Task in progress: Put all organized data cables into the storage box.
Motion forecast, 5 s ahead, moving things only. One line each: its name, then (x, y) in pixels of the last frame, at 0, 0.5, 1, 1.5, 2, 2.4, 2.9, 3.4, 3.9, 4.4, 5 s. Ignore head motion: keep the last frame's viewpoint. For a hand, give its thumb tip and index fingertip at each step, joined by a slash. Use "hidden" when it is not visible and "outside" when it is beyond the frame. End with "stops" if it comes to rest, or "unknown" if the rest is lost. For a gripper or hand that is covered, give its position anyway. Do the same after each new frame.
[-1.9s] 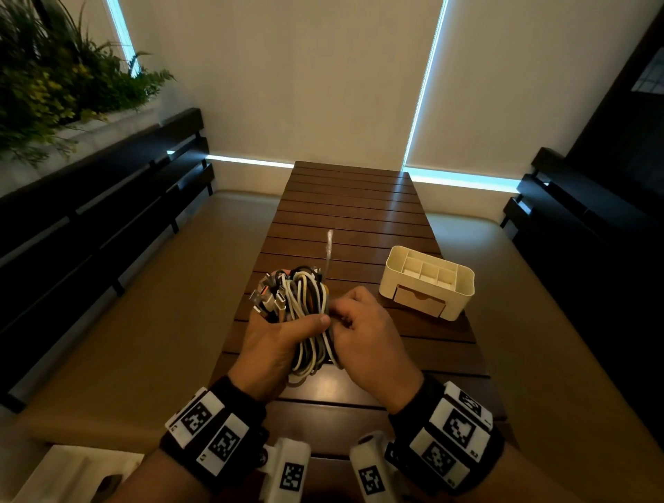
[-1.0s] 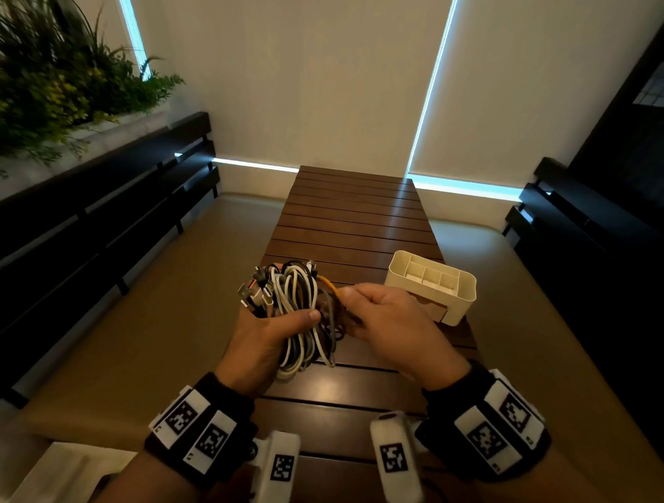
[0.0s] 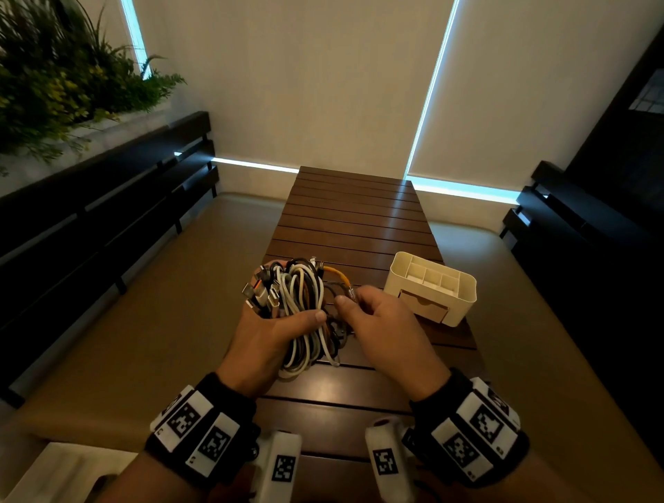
bundle of coiled data cables: (299, 311) (301, 306) (308, 308) (298, 310) (286, 306) (319, 312) (353, 308) (352, 306) (366, 297) (345, 325) (307, 357)
cream storage box with compartments: (432, 287) (432, 287) (432, 287) (432, 287) (432, 287) (432, 287) (432, 287) (436, 284) (432, 284) (406, 311) (374, 332)
small pinkish drawer: (423, 307) (423, 307) (423, 307) (423, 307) (423, 307) (423, 307) (423, 307) (418, 304) (413, 304) (393, 340) (364, 364)
left hand: (321, 317)/(313, 277) (323, 304)/(321, 277) (334, 315)/(329, 276) (323, 319)/(322, 276) (307, 308)/(308, 290) (341, 315)/(347, 292) (372, 305)/(371, 286) (378, 308)/(373, 296) (390, 295)/(383, 286) (373, 321)/(355, 322) (330, 357)/(326, 349)
right hand: (340, 294)/(340, 313) (344, 296)/(324, 306) (336, 299)/(344, 280) (327, 303)/(332, 303) (324, 304)/(317, 298) (337, 303)/(351, 290) (392, 282)/(377, 275) (428, 298)/(428, 292) (429, 299)/(428, 288) (410, 325)/(402, 324) (380, 368)/(378, 364)

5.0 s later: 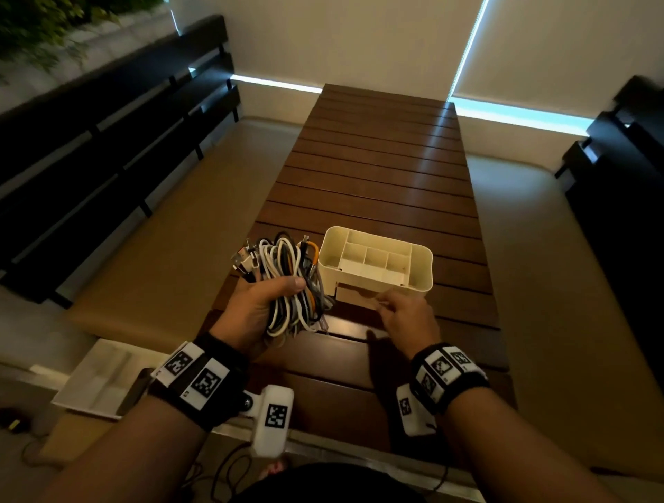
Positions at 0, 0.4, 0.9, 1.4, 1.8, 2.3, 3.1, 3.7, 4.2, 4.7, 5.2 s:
bundle of coiled data cables: (284, 283) (272, 295) (324, 292) (385, 316) (384, 330) (374, 327) (360, 332) (357, 329) (361, 327) stops
small pinkish drawer: (362, 298) (364, 302) (367, 330) (374, 332) (368, 319) (361, 325) stops
left hand: (305, 285)/(310, 278) (290, 294)/(293, 293) (339, 310)/(325, 264) (395, 348)/(394, 292) (385, 350)/(392, 305) (374, 354)/(375, 277) (353, 336)/(363, 311) (347, 360)/(348, 322) (359, 362)/(357, 314) (354, 337)/(358, 324) (352, 341)/(360, 317)
right hand: (375, 303)/(374, 299) (383, 312)/(384, 312) (378, 357)/(385, 354) (387, 360)/(391, 358) (393, 357)/(400, 351) (370, 339)/(379, 302) (370, 331)/(368, 295) (364, 326)/(369, 313) (354, 338)/(364, 308) (351, 341)/(360, 314) (380, 341)/(378, 337)

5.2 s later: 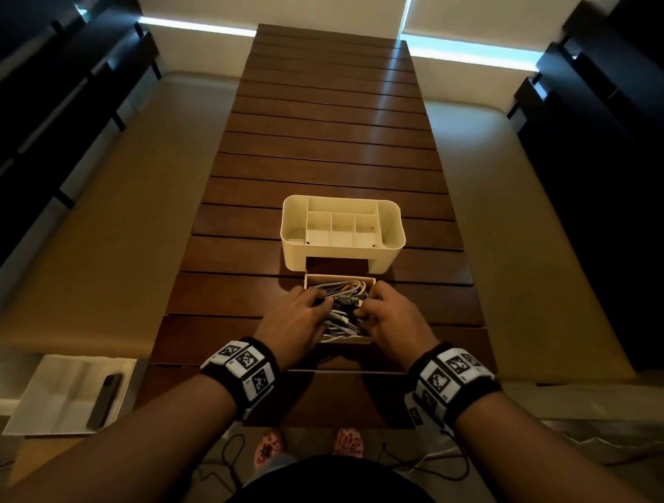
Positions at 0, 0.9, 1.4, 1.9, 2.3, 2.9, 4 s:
bundle of coiled data cables: (340, 309) (345, 302) (346, 300) (347, 301) (347, 301) (329, 304) (329, 303)
left hand: (331, 326)/(335, 298) (340, 323)/(352, 291) (350, 325)/(348, 285) (345, 320)/(348, 284) (346, 323)/(348, 286) (303, 278)/(297, 248) (320, 308)/(317, 308)
right hand: (360, 321)/(357, 317) (362, 311)/(358, 314) (353, 318)/(363, 305) (365, 315)/(374, 325) (362, 319)/(380, 301) (334, 323)/(337, 285) (319, 324)/(335, 287)

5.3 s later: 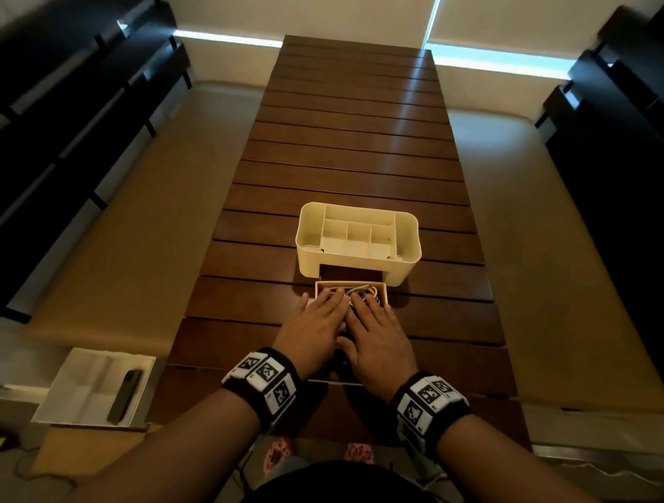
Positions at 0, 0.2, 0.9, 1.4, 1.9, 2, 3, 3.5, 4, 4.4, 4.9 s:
bundle of coiled data cables: (353, 301) (351, 309) (353, 306) (356, 310) (358, 307) (361, 309) (363, 309) (365, 317) (364, 325) (352, 325) (340, 322)
cream storage box with compartments: (358, 243) (358, 243) (358, 243) (358, 243) (358, 243) (358, 243) (358, 243) (331, 254) (344, 265) stops
small pinkish drawer: (352, 307) (352, 307) (349, 309) (349, 312) (349, 310) (349, 311) (352, 310) (354, 314) (355, 324) (347, 320) (344, 325)
left hand: (345, 324)/(350, 284) (345, 333)/(348, 289) (346, 321)/(348, 290) (346, 322)/(349, 292) (360, 324)/(370, 292) (359, 322)/(367, 292) (366, 342)/(365, 294) (360, 342)/(364, 303) (358, 343)/(360, 298) (355, 345)/(355, 299) (357, 289)/(352, 234)
right hand: (337, 337)/(343, 299) (344, 336)/(352, 294) (368, 333)/(352, 302) (375, 326)/(377, 305) (368, 310)/(373, 312) (372, 310)/(378, 316) (378, 286)/(387, 281) (368, 276)/(352, 266) (373, 302)/(368, 277) (358, 349)/(353, 307) (367, 352)/(353, 313)

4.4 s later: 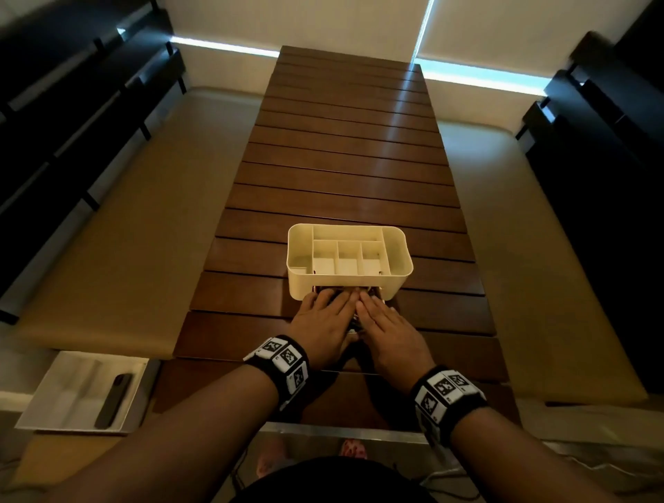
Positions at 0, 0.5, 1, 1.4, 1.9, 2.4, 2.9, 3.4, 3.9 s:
bundle of coiled data cables: (355, 316) (342, 315) (345, 312) (340, 315) (344, 305) (347, 301) (351, 300) (349, 300) hidden
small pinkish drawer: (350, 312) (346, 317) (340, 317) (340, 322) (343, 315) (341, 308) (345, 306) (345, 307) (345, 300)
left hand: (358, 335)/(358, 292) (362, 280)/(356, 229) (348, 312)/(354, 262) (330, 326)/(349, 273) (333, 313)/(337, 269) (339, 303)/(337, 270) (342, 297)/(337, 270) (335, 303)/(337, 268) (335, 302)/(335, 270)
right hand: (361, 339)/(356, 300) (369, 343)/(356, 306) (359, 345)/(352, 303) (365, 341)/(356, 304) (363, 323)/(355, 304) (366, 307)/(362, 291) (374, 287)/(379, 260) (359, 304)/(361, 253) (364, 299)/(368, 283)

